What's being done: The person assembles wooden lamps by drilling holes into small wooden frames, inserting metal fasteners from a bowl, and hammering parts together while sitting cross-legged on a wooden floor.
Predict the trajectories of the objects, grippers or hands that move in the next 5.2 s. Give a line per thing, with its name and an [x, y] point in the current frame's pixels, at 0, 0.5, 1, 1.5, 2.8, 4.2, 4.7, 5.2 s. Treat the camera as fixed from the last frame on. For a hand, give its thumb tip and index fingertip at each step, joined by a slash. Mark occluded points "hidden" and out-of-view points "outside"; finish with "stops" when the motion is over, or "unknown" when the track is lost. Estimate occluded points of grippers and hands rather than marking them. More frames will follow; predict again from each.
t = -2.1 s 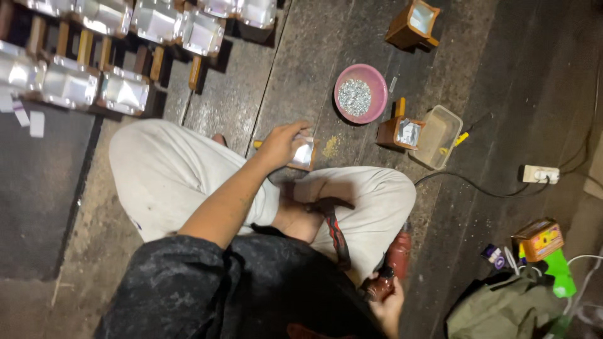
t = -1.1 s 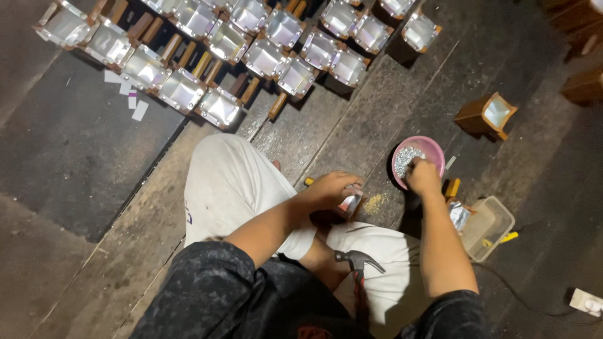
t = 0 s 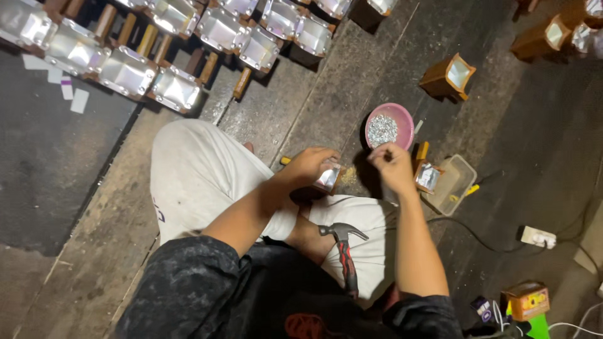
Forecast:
red and black claw hammer: [345, 256] [345, 256] [345, 256] [345, 256] [355, 245] [355, 190] [347, 258] [342, 272]
right hand: [374, 158]/[370, 155] [340, 165]/[337, 160] [337, 164]/[347, 154] [335, 164]/[338, 160] [353, 263]/[358, 247] [352, 199]/[363, 182] [341, 276]/[351, 247] [403, 288]/[420, 292]

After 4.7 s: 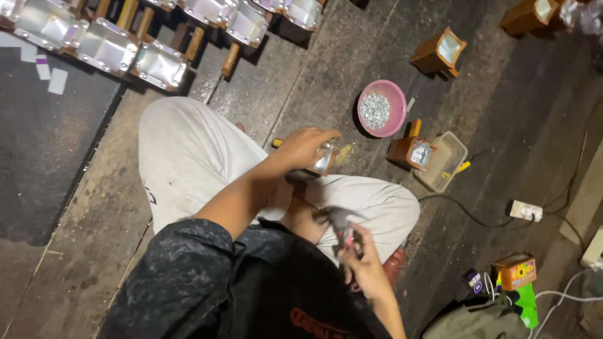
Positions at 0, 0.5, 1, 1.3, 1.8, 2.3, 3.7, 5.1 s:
red electric drill: [394, 264] [394, 264] [401, 271] [443, 274] [394, 186] [311, 135] [280, 123] [446, 220]
red and black claw hammer: [345, 235] [339, 249] stops
left hand: [323, 151]/[339, 136] [326, 148]/[340, 135] [314, 146]/[331, 119] [315, 143]/[328, 119] [307, 147]/[325, 127] [311, 147]/[324, 121] [313, 148]/[323, 131] [314, 146]/[321, 134]
right hand: [339, 252]/[348, 224] [399, 264]/[416, 267] [390, 284]/[384, 272] [442, 299]/[453, 286] [452, 240]/[489, 207] [396, 200]/[418, 161] [386, 191]/[400, 143] [471, 268]/[498, 245]

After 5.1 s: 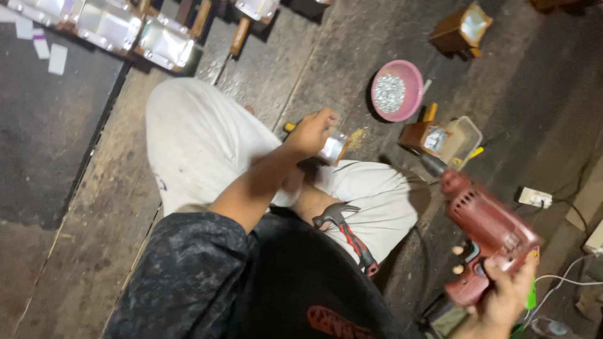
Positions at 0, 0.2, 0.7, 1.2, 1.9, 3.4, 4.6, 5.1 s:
red electric drill: [485, 224] [466, 254] [395, 250] hidden hidden hidden hidden hidden
right hand: [489, 262]/[517, 239] [468, 290]/[469, 266] [392, 274]/[385, 265] [423, 148]/[429, 141] [389, 110]/[391, 103] [337, 128]/[337, 124] stops

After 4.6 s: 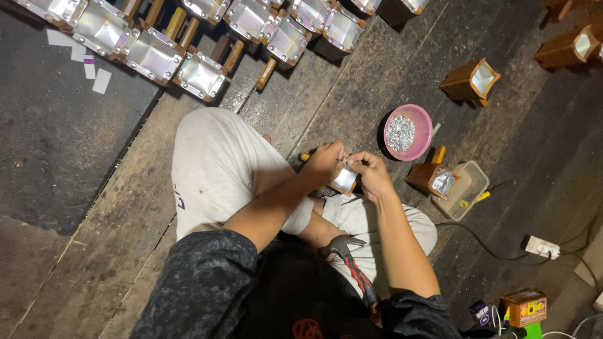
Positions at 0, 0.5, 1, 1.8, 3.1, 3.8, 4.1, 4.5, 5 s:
red and black claw hammer: [354, 268] [354, 268] [354, 268] [354, 268] [365, 266] [369, 194] [367, 197] [364, 193] [357, 198]
right hand: [345, 163]/[345, 158] [345, 163]/[345, 159] [345, 163]/[345, 159] [344, 161]/[344, 159] [355, 274]/[365, 266] [360, 204]/[376, 191] [362, 206]/[371, 193] [358, 199]/[362, 203] [353, 209]/[357, 198]

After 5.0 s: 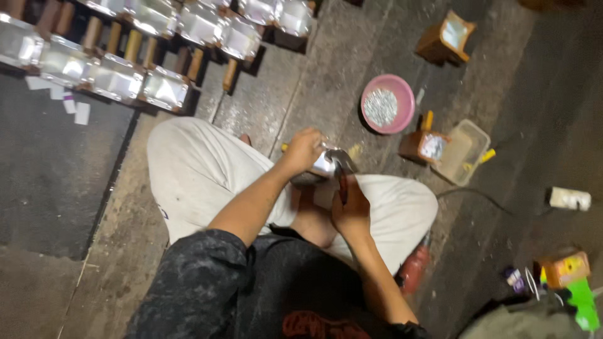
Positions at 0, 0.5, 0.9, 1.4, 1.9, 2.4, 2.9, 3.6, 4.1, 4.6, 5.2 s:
red and black claw hammer: [342, 179] [349, 259] [350, 250] stops
small metal strip: hidden hidden hidden hidden [463, 158] [358, 150] [324, 141] stops
left hand: [322, 148]/[320, 146] [314, 138]/[323, 137] [326, 148]/[342, 133] [345, 149]/[346, 137] [311, 154]/[310, 138] [312, 143]/[318, 137] [321, 144]/[324, 133] [323, 143]/[326, 138] [323, 141]/[332, 131] stops
right hand: [337, 190]/[340, 179] [347, 272]/[354, 264] [386, 238]/[386, 229] [435, 140]/[436, 144] [453, 149]/[460, 150] [359, 153]/[366, 143] [329, 143]/[334, 142] stops

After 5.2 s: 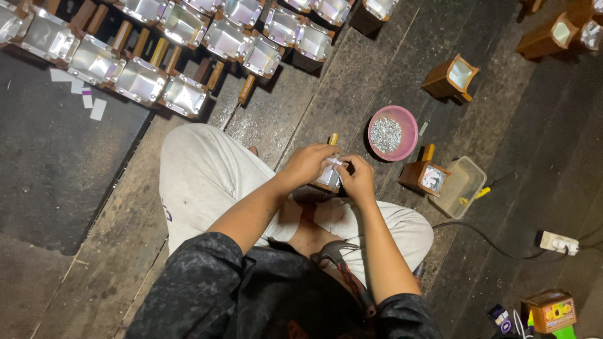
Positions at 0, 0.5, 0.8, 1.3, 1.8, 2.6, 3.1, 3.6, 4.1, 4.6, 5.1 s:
red electric drill: [417, 278] [417, 278] [417, 278] [417, 278] [409, 302] [416, 221] [352, 170] [348, 168] [346, 167] [333, 161] [325, 155]
right hand: [336, 165]/[339, 159] [340, 161]/[339, 159] [339, 161]/[344, 157] [428, 298]/[437, 308] [404, 312]/[398, 302] [462, 271]/[503, 239] [416, 215]/[441, 177] [412, 213]/[437, 176] [412, 213]/[437, 176] [402, 203]/[421, 162] [396, 198]/[415, 157]

